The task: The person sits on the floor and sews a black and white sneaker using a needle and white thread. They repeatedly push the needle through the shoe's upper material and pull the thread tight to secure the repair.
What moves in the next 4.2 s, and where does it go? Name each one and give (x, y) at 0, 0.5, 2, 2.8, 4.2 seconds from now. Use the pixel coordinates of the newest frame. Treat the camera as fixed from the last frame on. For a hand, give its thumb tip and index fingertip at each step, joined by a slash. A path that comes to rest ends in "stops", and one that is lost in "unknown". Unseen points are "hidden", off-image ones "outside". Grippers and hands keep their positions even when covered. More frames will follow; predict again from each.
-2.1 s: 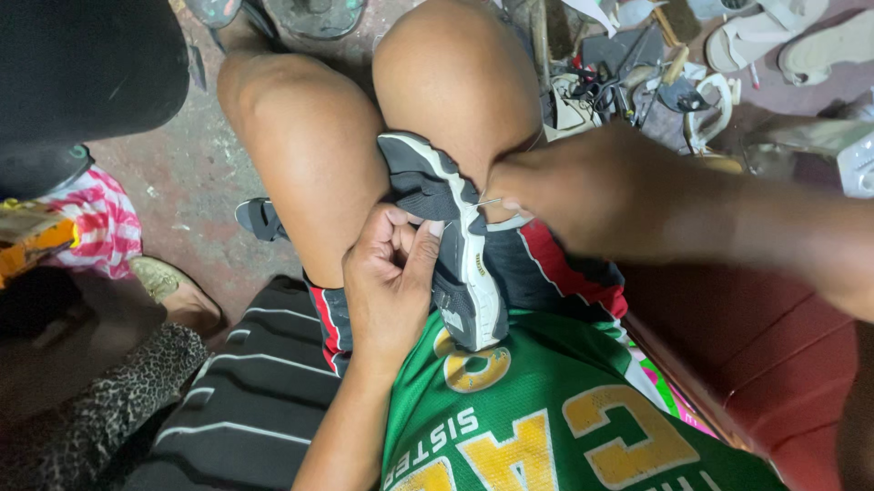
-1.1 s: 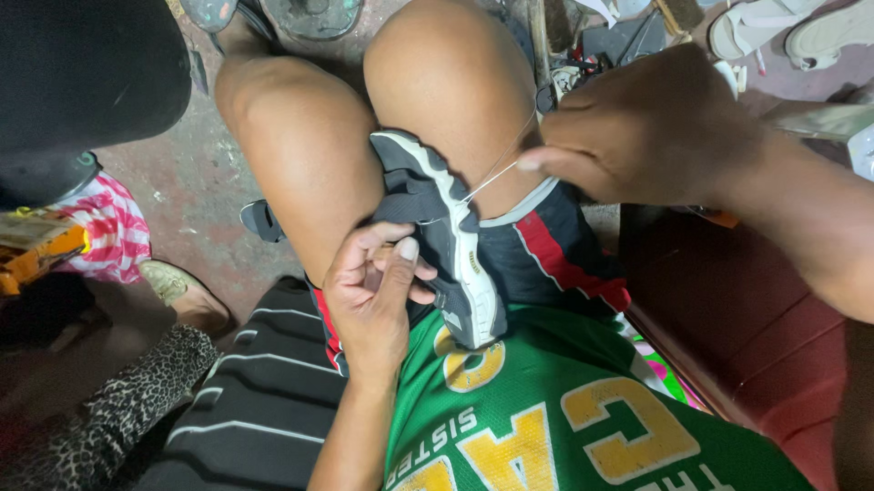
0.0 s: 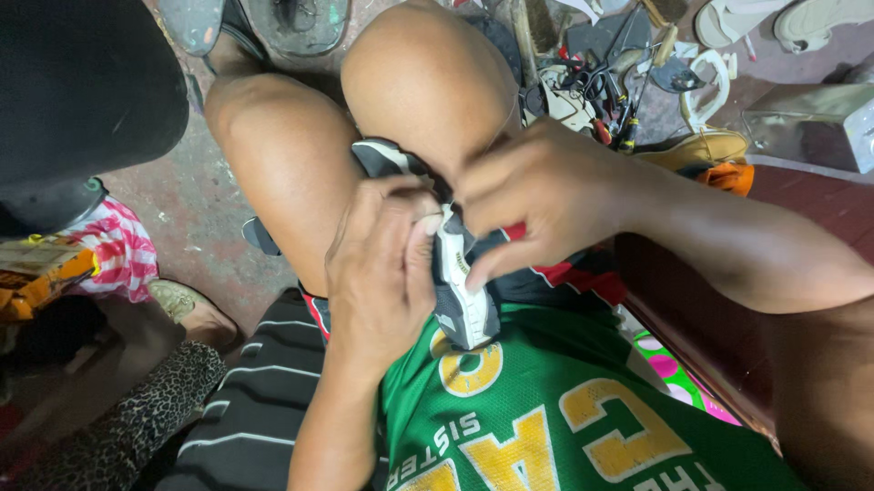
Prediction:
black and white sandal: (451, 245) (444, 245) (437, 243) (416, 241) (428, 241)
wooden-handled stitching awl: (505, 230) (510, 247) (471, 245) (475, 212) hidden
white thread: (445, 214) (465, 222) (454, 229) (415, 232) (417, 256)
left hand: (429, 214)/(426, 207) (426, 238)/(421, 216) (459, 263)/(398, 176) (392, 250)/(389, 263) (379, 238)/(374, 268)
right hand: (485, 293)/(490, 231) (524, 253)/(534, 237) (495, 231)/(467, 198) (432, 253)/(428, 186) (444, 276)/(438, 170)

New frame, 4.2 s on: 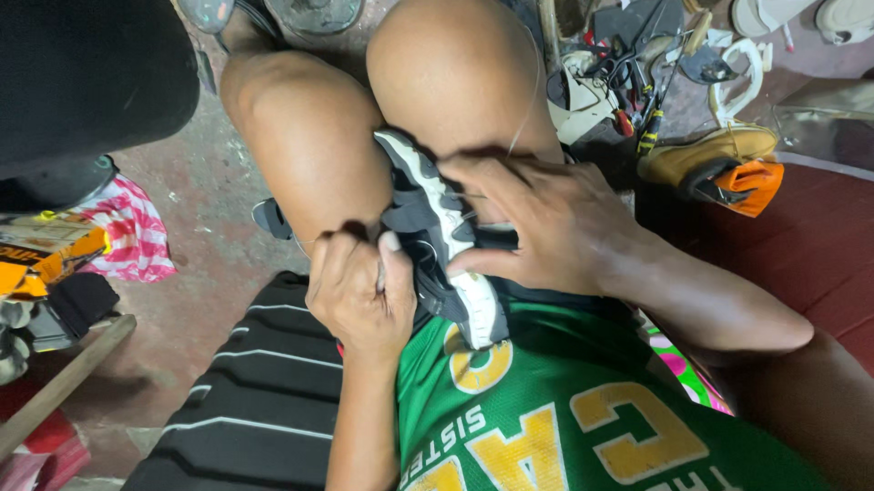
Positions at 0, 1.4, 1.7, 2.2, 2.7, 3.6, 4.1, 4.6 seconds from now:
black and white sandal: (442, 235) (435, 249) (420, 266) (432, 240) (432, 230) (444, 243) (448, 244) (449, 238)
wooden-handled stitching awl: hidden (514, 181) (570, 142) hidden hidden hidden (463, 257) (467, 235)
white thread: (426, 247) (399, 213) (367, 252) (472, 160) (472, 160) (448, 228) (440, 257) (424, 246)
left hand: (389, 229)/(383, 258) (399, 241)/(395, 238) (284, 235)/(249, 194) (418, 211)/(391, 194) (410, 211)/(392, 189) (429, 252)/(428, 234) (424, 268)/(425, 255) (407, 241)/(399, 236)
right hand: (456, 270)/(455, 160) (456, 169)/(474, 177) (589, 90)/(562, 112) (513, 209)/(492, 196) (492, 221)/(459, 194) (480, 249)/(459, 246) (483, 253)/(462, 250) (510, 300)/(497, 295)

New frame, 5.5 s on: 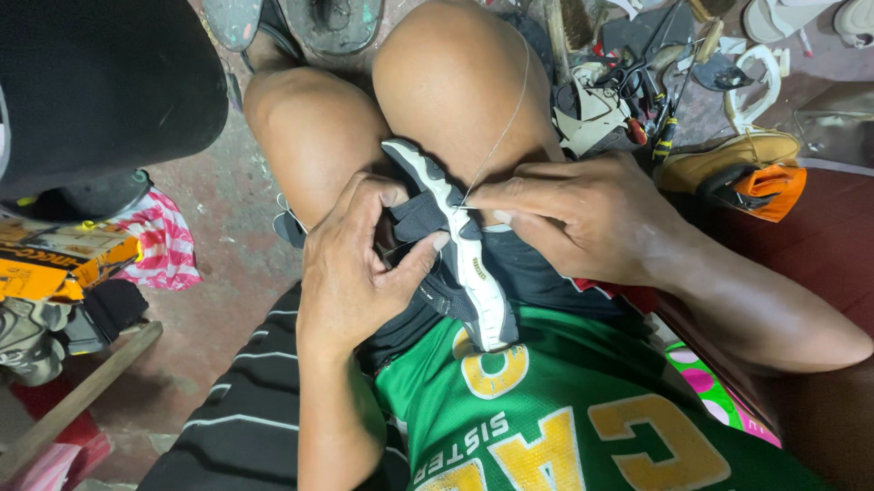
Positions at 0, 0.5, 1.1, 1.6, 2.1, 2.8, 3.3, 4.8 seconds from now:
wooden-handled stitching awl: (475, 207) (472, 212) (472, 205) hidden hidden (506, 185) (504, 190) (519, 167)
white thread: (482, 169) (482, 169) (482, 169) (482, 169) (482, 169) (482, 169) (482, 169) (419, 249)
left hand: (439, 237)/(400, 203) (439, 241)/(411, 200) (436, 236)/(412, 196) (438, 235)/(416, 186) (430, 231)/(417, 183) (412, 227)/(407, 186) (410, 224)/(411, 184) (414, 259)/(398, 249)
right hand: (517, 215)/(478, 199) (513, 210)/(477, 198) (511, 204)/(479, 193) (527, 216)/(487, 201) (506, 198)/(482, 194) (460, 207)/(440, 206) (484, 202)/(478, 206) (491, 195)/(491, 185)

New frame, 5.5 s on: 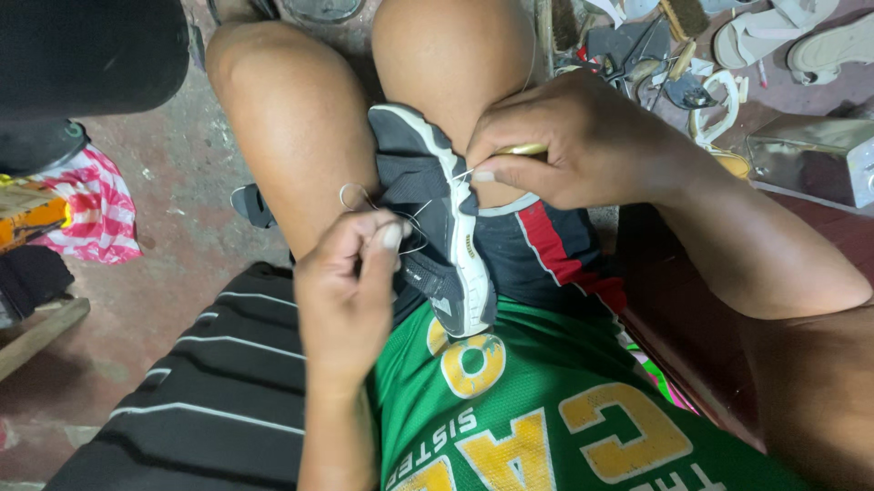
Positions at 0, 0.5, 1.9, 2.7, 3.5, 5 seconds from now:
black and white sandal: (437, 218) (442, 224) (445, 215) (462, 201) (463, 208) (428, 212)
wooden-handled stitching awl: (516, 151) hidden hidden (550, 152) (579, 179) (492, 184)
white thread: (415, 218) (437, 215) (479, 162) (487, 158) (488, 183) (388, 192)
left hand: (389, 233)/(399, 232) (411, 214)/(415, 200) (425, 211)/(412, 205) (479, 213)/(449, 172) (463, 209)/(445, 138) (382, 242)/(358, 159)
right hand: (484, 168)/(480, 159) (487, 199)/(488, 179) (469, 185)/(502, 142) (515, 183)/(569, 145) (538, 214)/(543, 205) (451, 239)/(459, 148)

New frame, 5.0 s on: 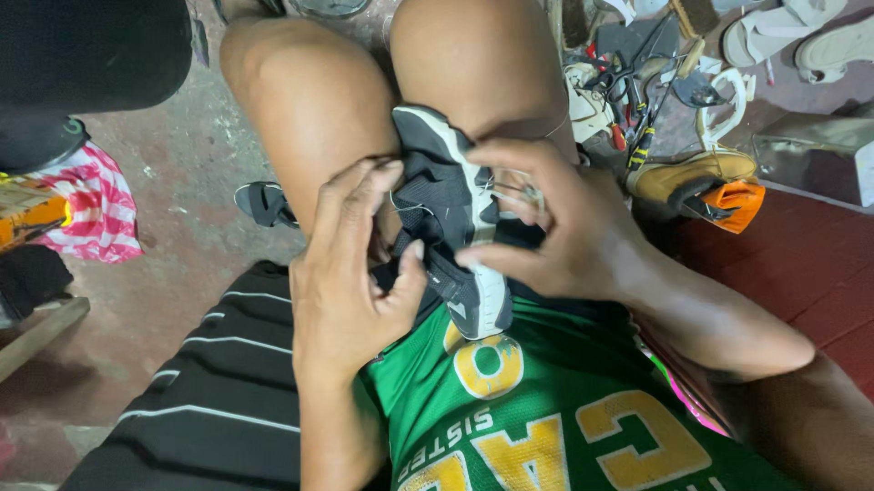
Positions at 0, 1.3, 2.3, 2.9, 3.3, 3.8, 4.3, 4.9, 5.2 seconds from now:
black and white sandal: (451, 221) (462, 215) (474, 214) (466, 225) (467, 219) (486, 214) (478, 215) (485, 208) (487, 206)
wooden-handled stitching awl: (516, 192) (523, 182) hidden (583, 174) (518, 186) (542, 115) hidden hidden hidden
white thread: (417, 206) (352, 236) (412, 256) (427, 230) (341, 212) (414, 195) (532, 142) stops
left hand: (404, 251)/(381, 168) (279, 226)/(247, 279) (426, 214)/(407, 242) (452, 222)/(427, 227) (460, 232)/(439, 254) (365, 175)/(358, 156) (465, 184)/(446, 170) (469, 189)/(451, 172) (471, 193)/(452, 169)
right hand: (473, 248)/(483, 155) (471, 226)/(474, 147) (481, 249)/(498, 120) (547, 188)/(567, 194) (469, 181)/(494, 198) (549, 137)/(523, 169) (568, 184)/(541, 157) (552, 183)/(519, 162) (554, 194)/(521, 160)

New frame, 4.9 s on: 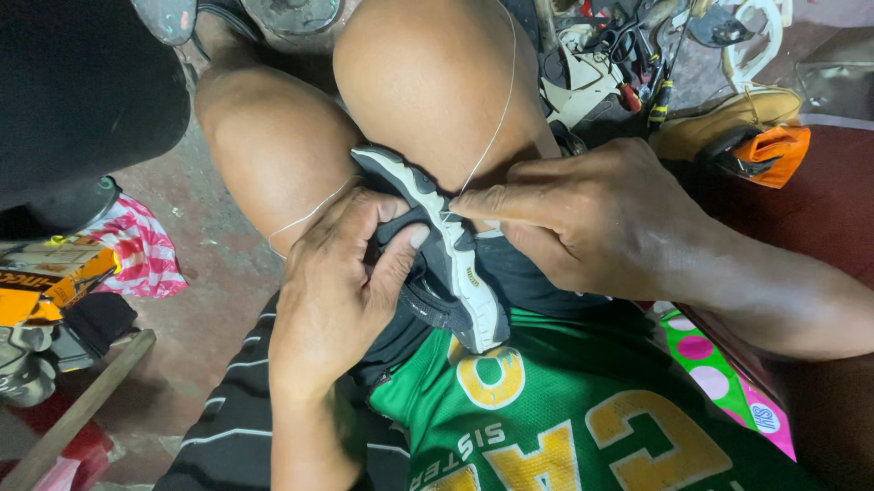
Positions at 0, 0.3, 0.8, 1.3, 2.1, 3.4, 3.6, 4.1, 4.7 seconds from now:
black and white sandal: (440, 248) (442, 246) (442, 251) (441, 252) (438, 242) (469, 254) (467, 259) (471, 279) (412, 242)
wooden-handled stitching awl: hidden hidden hidden (517, 206) hidden (575, 164) (572, 193) (563, 245) (506, 221)
white thread: (471, 177) (471, 177) (471, 177) (471, 177) (471, 177) (471, 177) (442, 190) (377, 218) (310, 247)
left hand: (419, 232)/(399, 217) (424, 235)/(400, 213) (436, 234)/(411, 210) (440, 252)/(410, 211) (440, 254)/(414, 209) (425, 233)/(428, 206) (452, 205)/(424, 226) (427, 298)/(447, 298) (414, 268)/(409, 257)
right hand: (505, 215)/(464, 200) (508, 226)/(465, 198) (495, 213)/(466, 204) (481, 229)/(506, 210) (465, 236)/(504, 217) (527, 179)/(554, 175) (523, 217)/(551, 205) (509, 275)/(542, 256) (475, 255)/(491, 230)

